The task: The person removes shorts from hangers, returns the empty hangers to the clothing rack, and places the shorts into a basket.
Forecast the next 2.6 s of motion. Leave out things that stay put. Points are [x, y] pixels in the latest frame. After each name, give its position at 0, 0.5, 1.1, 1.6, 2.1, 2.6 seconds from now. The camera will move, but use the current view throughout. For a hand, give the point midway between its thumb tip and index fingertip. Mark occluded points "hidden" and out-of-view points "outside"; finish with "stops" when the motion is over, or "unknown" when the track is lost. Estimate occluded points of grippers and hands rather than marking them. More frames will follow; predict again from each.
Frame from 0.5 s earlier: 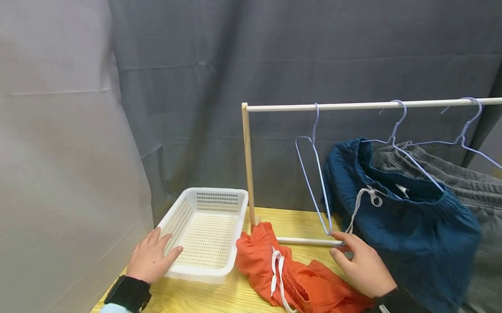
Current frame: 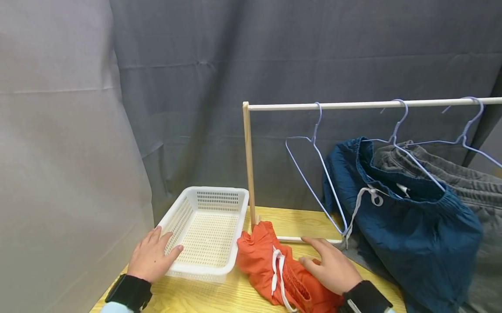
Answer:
orange shorts with white drawstring: [293, 279] [293, 279] [283, 276] [279, 277] [278, 277] [277, 273]
right hand: [304, 245] [289, 253] [277, 264] [275, 272] [276, 273] [285, 268]

